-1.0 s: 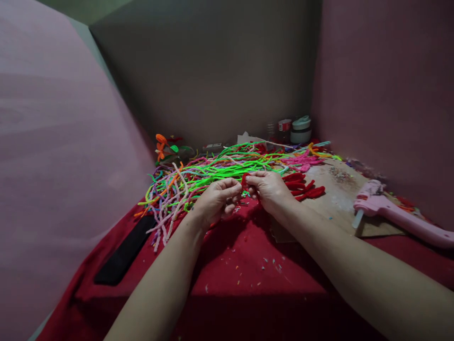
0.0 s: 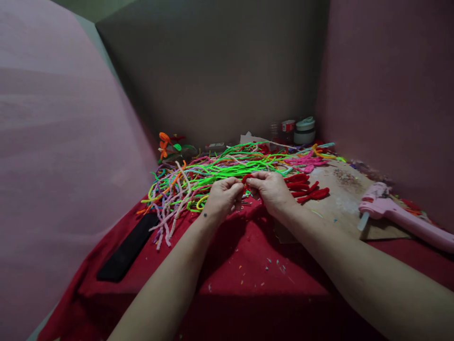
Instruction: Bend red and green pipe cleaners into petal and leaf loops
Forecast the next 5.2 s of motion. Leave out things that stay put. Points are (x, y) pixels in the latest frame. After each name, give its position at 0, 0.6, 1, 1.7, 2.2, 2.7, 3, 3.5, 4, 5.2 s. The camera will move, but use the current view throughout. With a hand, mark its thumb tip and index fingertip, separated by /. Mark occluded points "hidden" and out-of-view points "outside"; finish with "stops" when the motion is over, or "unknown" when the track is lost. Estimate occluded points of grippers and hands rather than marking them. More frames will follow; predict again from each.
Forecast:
red pipe cleaner petal: (245, 180) (244, 183) (236, 178) (236, 179) (237, 180) (240, 178) (242, 180) (238, 189) stops
left hand: (244, 186)/(242, 193) (244, 189)/(245, 194) (234, 185)/(235, 188) (234, 187)/(235, 185) (236, 186)/(237, 186) (243, 185)/(247, 184) (245, 189)/(244, 185) (236, 199)/(239, 194) (232, 196)/(239, 195) (239, 184)/(238, 183)
right hand: (246, 180)/(249, 184) (245, 184)/(246, 187) (240, 188)/(244, 194) (243, 178)/(247, 179) (241, 182)/(243, 188) (239, 184)/(243, 188) (239, 181)/(240, 181) (238, 188)/(239, 191) (244, 181)/(248, 183) (237, 190)/(241, 198)

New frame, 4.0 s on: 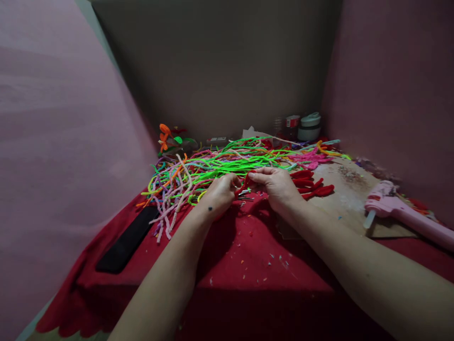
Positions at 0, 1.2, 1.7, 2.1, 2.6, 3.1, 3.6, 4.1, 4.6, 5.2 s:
left hand: (234, 191)/(241, 190) (243, 178)/(242, 177) (244, 177)/(242, 177) (241, 183)/(241, 187) (240, 173)/(239, 177) (245, 183)/(245, 188) (245, 175)/(243, 179) (240, 180)/(242, 184) (239, 184)/(245, 178) (237, 188)/(244, 178)
right hand: (248, 175)/(252, 177) (240, 184)/(245, 193) (239, 185)/(242, 196) (239, 192)/(242, 200) (240, 182)/(243, 187) (244, 176)/(248, 183) (245, 179)/(245, 182) (242, 182)/(244, 184) (242, 185)/(245, 193) (242, 188)/(244, 194)

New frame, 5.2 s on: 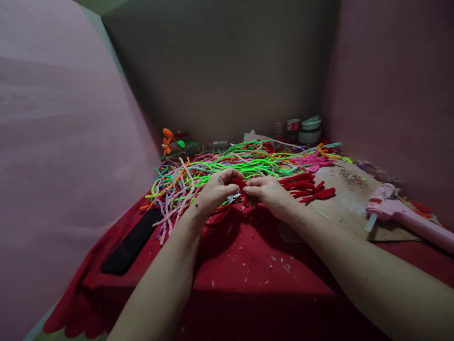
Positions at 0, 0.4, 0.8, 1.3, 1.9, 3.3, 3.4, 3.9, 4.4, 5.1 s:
red pipe cleaner petal: (240, 185) (241, 183) (241, 186) (241, 186) (243, 191) (250, 181) (249, 180) (250, 177) (253, 176) (258, 175)
left hand: (238, 191)/(245, 181) (241, 190)/(244, 184) (242, 193)/(243, 187) (244, 191)/(238, 178) (244, 197)/(250, 191) (244, 189)/(241, 195) (245, 188)/(243, 193) (247, 183)/(245, 189) (253, 187)/(249, 186) (266, 192)/(259, 197)
right hand: (243, 191)/(245, 197) (245, 190)/(242, 193) (245, 191)/(244, 195) (244, 194)/(247, 194) (243, 201)/(247, 199) (241, 185)/(253, 189) (242, 185)/(252, 189) (248, 184)/(253, 183) (250, 180)/(255, 181) (254, 176)/(262, 176)

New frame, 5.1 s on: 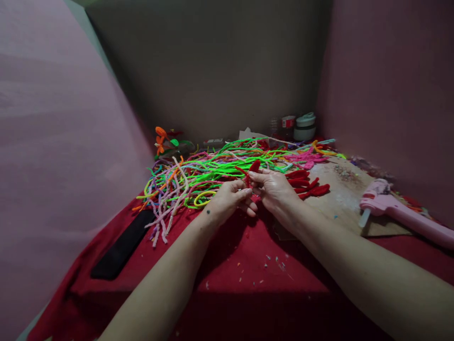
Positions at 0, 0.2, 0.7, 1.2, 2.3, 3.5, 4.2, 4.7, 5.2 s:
left hand: (260, 190)/(253, 195) (255, 188)/(250, 195) (241, 180)/(243, 181) (241, 185)/(242, 188) (243, 176)/(242, 177) (242, 186)/(249, 184) (243, 185)/(243, 191) (245, 183)/(246, 187) (245, 179)/(244, 186)
right hand: (248, 174)/(257, 174) (248, 173)/(255, 174) (243, 177)/(246, 177) (241, 178)/(246, 183) (246, 173)/(248, 175) (242, 180)/(250, 183) (242, 179)/(245, 186) (245, 177)/(250, 181) (246, 171)/(252, 180)

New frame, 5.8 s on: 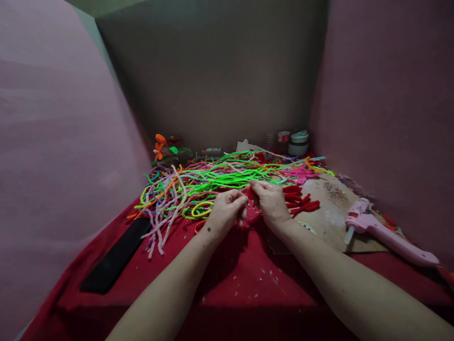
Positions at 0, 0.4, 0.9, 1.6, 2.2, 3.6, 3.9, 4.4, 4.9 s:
red pipe cleaner petal: (248, 192) (242, 188) (241, 189) (239, 194) (237, 195) (244, 191) (242, 191) (246, 189) (249, 190)
left hand: (250, 198)/(248, 205) (242, 192)/(241, 199) (243, 193)/(245, 200) (245, 196)/(240, 196) (238, 190)/(238, 190) (240, 190)/(237, 197) (245, 199)/(239, 205) (245, 200)/(241, 205) (238, 196)/(239, 201)
right hand: (250, 180)/(252, 194) (245, 190)/(248, 192) (245, 192)/(247, 196) (242, 195)/(246, 201) (235, 198)/(243, 205) (239, 196)/(243, 201) (242, 194)/(245, 197) (242, 191)/(244, 195) (245, 188)/(245, 194)

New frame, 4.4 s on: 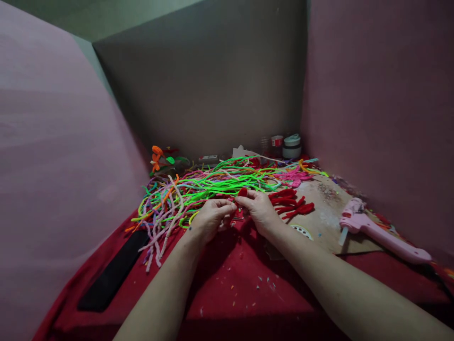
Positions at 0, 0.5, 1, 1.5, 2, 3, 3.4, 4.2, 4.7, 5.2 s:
red pipe cleaner petal: (240, 196) (244, 196) (265, 198) (265, 233) (264, 235) (264, 235) (264, 235) (264, 235) (264, 235) hidden
left hand: (239, 207)/(236, 213) (233, 204)/(235, 208) (255, 200)/(255, 204) (259, 225)/(261, 224) (209, 191)/(210, 195) (209, 175)/(212, 176) (223, 173)/(227, 174) (227, 173)/(228, 175) (222, 168)/(224, 169) (226, 174)/(227, 175)
right hand: (236, 199)/(238, 202) (239, 195)/(240, 200) (185, 310)/(201, 292) (195, 330)/(205, 315) (181, 311)/(192, 303) (189, 289)/(200, 283) (192, 280)/(202, 285) (189, 280)/(199, 283) (195, 247)/(206, 260) (228, 162)/(229, 168)

